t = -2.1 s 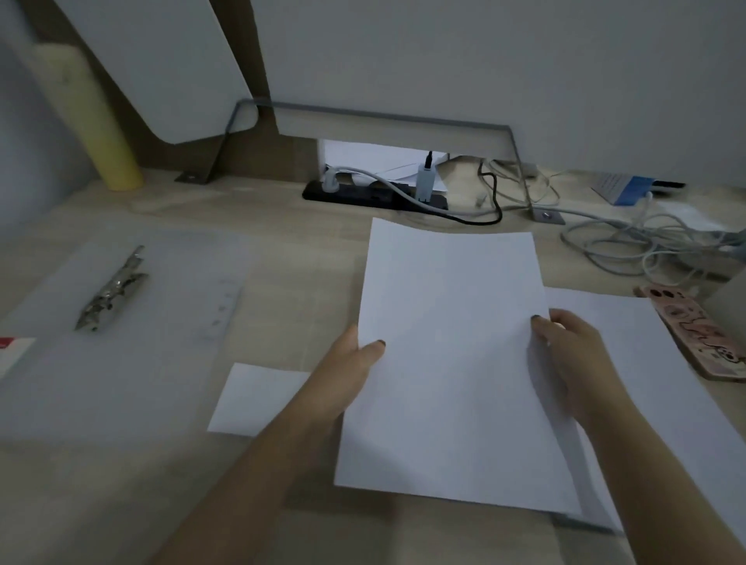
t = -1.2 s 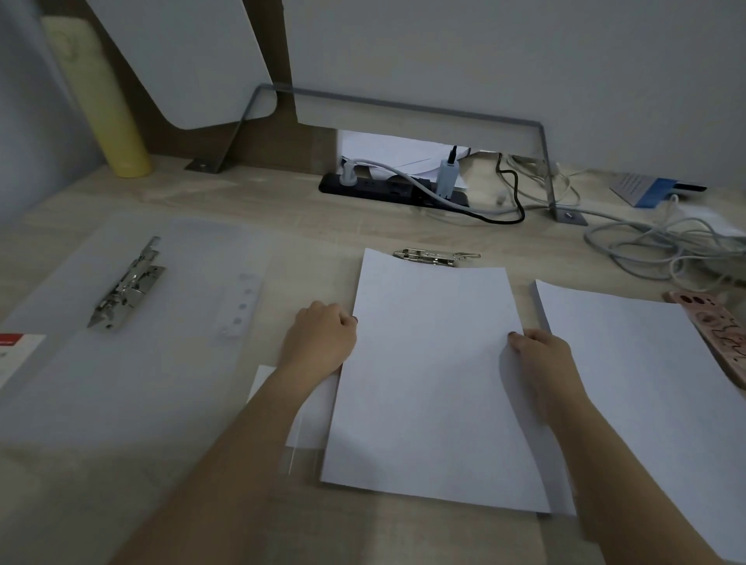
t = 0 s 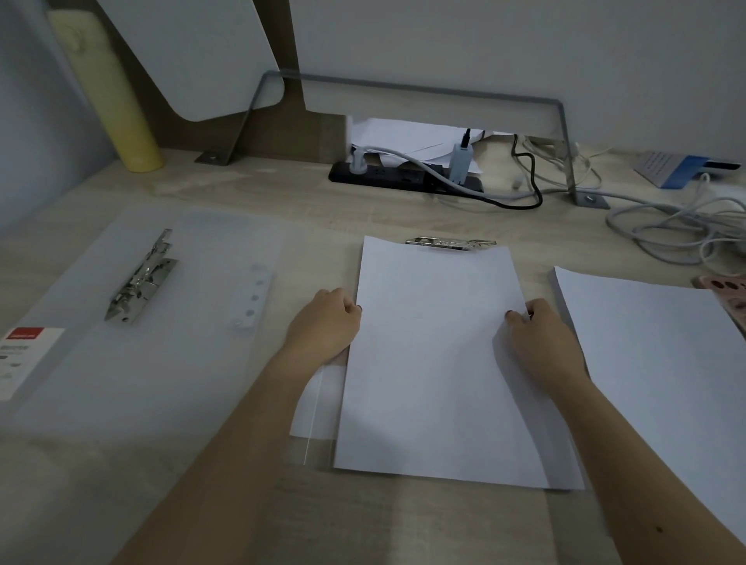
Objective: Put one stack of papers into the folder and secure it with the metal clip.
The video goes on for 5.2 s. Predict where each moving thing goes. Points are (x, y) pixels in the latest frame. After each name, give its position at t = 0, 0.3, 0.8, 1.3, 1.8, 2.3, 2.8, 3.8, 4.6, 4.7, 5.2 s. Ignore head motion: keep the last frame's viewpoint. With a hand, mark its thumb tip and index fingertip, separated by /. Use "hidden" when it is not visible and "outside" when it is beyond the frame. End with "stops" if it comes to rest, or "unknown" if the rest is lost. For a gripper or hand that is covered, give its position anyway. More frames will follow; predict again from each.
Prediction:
left hand: (354, 302)/(348, 318) (351, 304)/(342, 307) (422, 318)/(395, 274) (423, 311)/(393, 269) (422, 306)/(392, 285) (420, 311)/(392, 266) (439, 317)/(422, 287) (608, 355)/(610, 357) (635, 379)/(673, 352) (634, 380)/(668, 350) (665, 356)/(625, 369)
right hand: (516, 311)/(521, 313) (516, 316)/(531, 299) (516, 326)/(509, 320) (463, 251)/(451, 222) (445, 252)/(413, 219) (429, 263)/(414, 227) (615, 332)/(592, 311) (628, 353)/(612, 341) (638, 351)/(607, 352) (640, 353)/(628, 379) (658, 342)/(619, 357)

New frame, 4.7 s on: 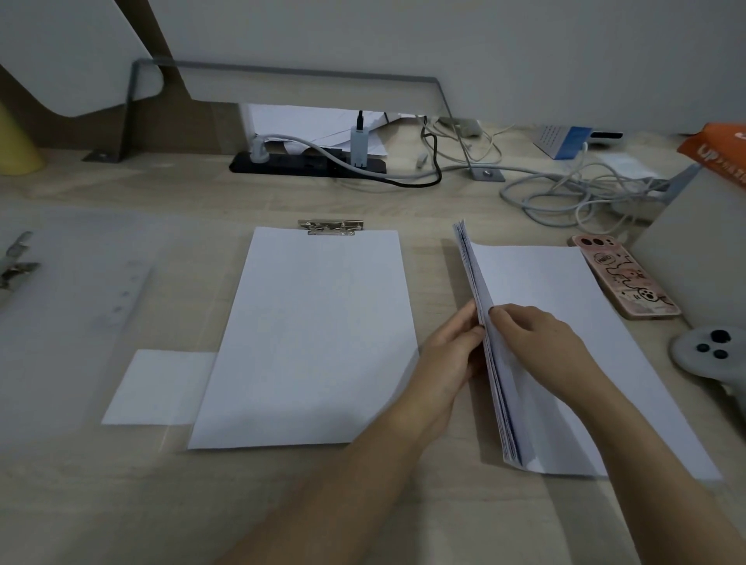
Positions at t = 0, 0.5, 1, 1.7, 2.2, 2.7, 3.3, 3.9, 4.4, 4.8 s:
stack of white papers: (559, 347) (557, 347) (519, 321) (144, 299) (94, 311) (86, 320) (65, 326) (69, 329) stops
translucent folder with metal clips: (169, 324) (169, 324) (169, 324) (169, 324) (197, 363) (202, 352) (193, 343) (189, 343) (162, 342) (178, 343)
left hand: (484, 332)/(504, 300) (505, 307)/(491, 325) (455, 304)/(459, 284) (6, 249)/(21, 236) outside outside outside outside outside outside
right hand: (491, 308)/(481, 332) (504, 295)/(485, 314) (564, 293)/(580, 269) (229, 276)/(214, 267) (166, 283)/(169, 272) (156, 291)/(163, 278) (155, 296)/(142, 290) (158, 298)/(147, 289) stops

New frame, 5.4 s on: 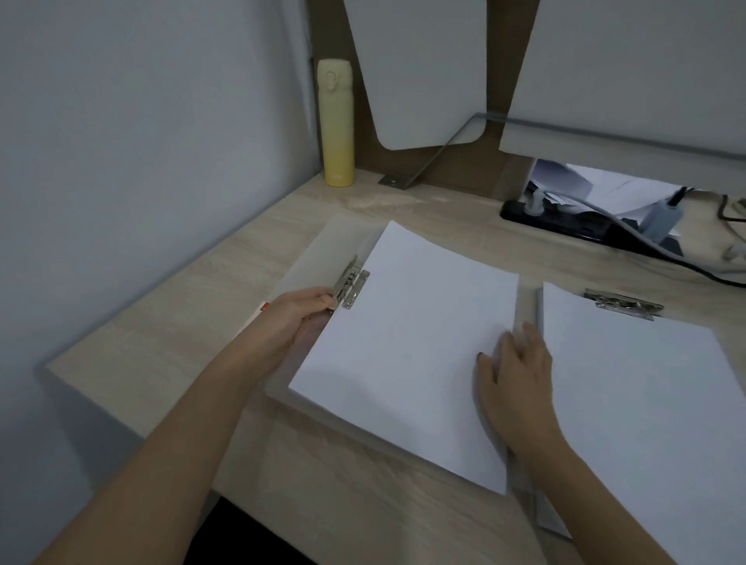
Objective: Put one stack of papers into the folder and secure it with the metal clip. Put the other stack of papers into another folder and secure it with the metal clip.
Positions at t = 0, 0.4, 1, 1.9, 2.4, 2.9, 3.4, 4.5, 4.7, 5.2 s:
stack of white papers: (420, 347) (547, 339) (733, 459) (574, 393) (574, 393) (574, 393) hidden (459, 347) (441, 344) (441, 344)
translucent folder with metal clips: (513, 373) (537, 352) (732, 458) (579, 397) (579, 397) (579, 397) hidden (459, 351) (437, 347) (437, 347)
translucent folder with metal clips: (305, 274) (305, 274) (305, 274) (305, 274) (363, 323) (363, 225) (595, 375) (683, 442) (709, 449) outside
left hand: (332, 301)/(359, 302) (520, 212)/(550, 206) (606, 397)/(560, 343) (344, 308)/(314, 281) (311, 293)/(283, 312) (242, 231)/(251, 272) (449, 298)/(444, 327) (559, 411)/(504, 326) (593, 428)/(534, 342) (617, 316)/(593, 317)
right hand: (483, 357)/(500, 342) (537, 336)/(509, 335) outside (577, 386)/(592, 350) (566, 382)/(574, 346) (602, 395)/(624, 373) (699, 361)/(629, 368) outside outside unknown

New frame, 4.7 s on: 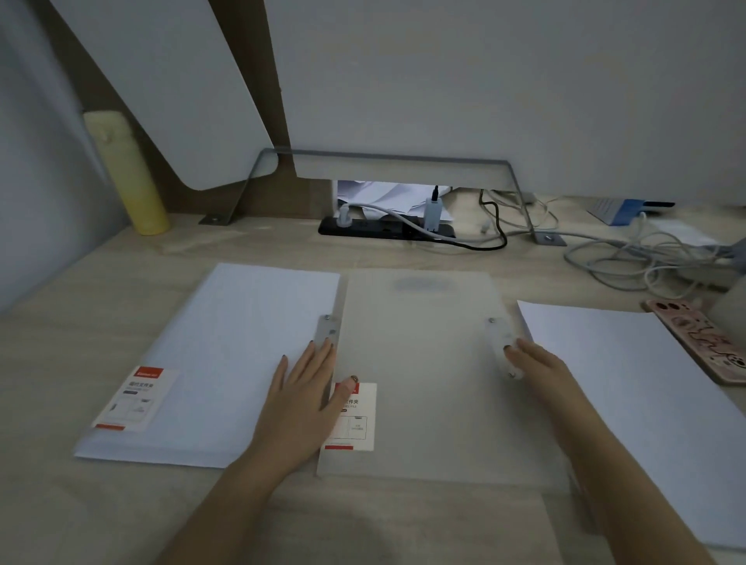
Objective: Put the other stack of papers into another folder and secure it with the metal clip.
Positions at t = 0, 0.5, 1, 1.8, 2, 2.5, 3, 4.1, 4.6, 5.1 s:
translucent folder with metal clips: (427, 373) (391, 322) (313, 351) (325, 360) (326, 360) (304, 361) (304, 359) (328, 358) (333, 357) (331, 363)
left hand: (349, 387)/(334, 334) (335, 294)/(351, 300) (156, 297)/(180, 299) (169, 343)/(188, 351) (169, 341)/(187, 350) (142, 344)/(156, 351) (131, 274)/(147, 306) (355, 327)/(340, 295) (368, 337)/(355, 301) (380, 334)/(365, 297)

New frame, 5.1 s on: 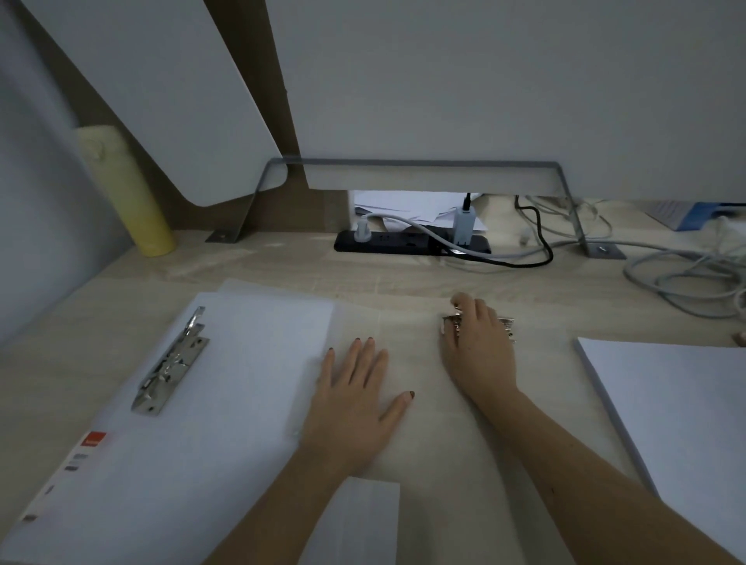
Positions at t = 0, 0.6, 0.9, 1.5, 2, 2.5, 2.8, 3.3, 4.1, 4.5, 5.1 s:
left hand: (408, 395)/(388, 335) (407, 396)/(382, 341) (472, 390)/(460, 360) (652, 442)/(662, 439) (685, 455)/(708, 430) (728, 472)/(699, 459) (669, 436)/(673, 444) (742, 478)/(708, 422) (734, 482)/(702, 422) (686, 475)/(671, 414) (720, 502)/(690, 458)
right hand: (450, 322)/(450, 306) (620, 327)/(622, 305) (723, 439)/(696, 421) (725, 475)/(702, 465) (699, 449)/(686, 437) (702, 453)/(679, 446) (701, 454)/(681, 451) (734, 450)/(692, 448) (737, 452)/(702, 468) (738, 466)/(743, 513) outside/(711, 432)

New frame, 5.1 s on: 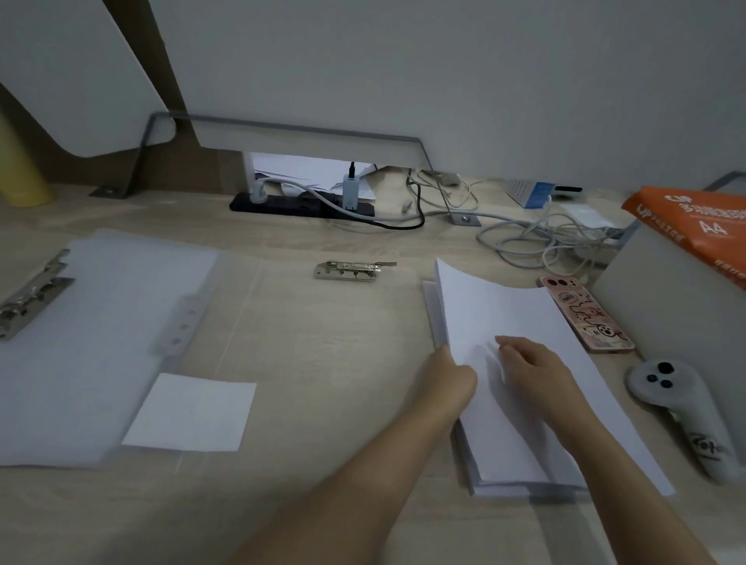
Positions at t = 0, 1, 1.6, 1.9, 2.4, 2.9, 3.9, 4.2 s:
stack of white papers: (530, 373) (328, 384) (335, 378) (338, 371) (334, 364) stops
left hand: (472, 369)/(473, 352) (238, 343)/(229, 357) (251, 323)/(248, 350) (254, 330)/(250, 345) (252, 331)/(240, 340) (256, 332)/(241, 341) (266, 338)/(298, 299) (305, 339)/(299, 298)
right hand: (504, 346)/(491, 335) (407, 343)/(411, 350) (415, 342)/(410, 353) (419, 332)/(413, 344) (402, 319)/(411, 323) (405, 318)/(417, 319) (403, 333)/(396, 317) (385, 295)/(378, 292)

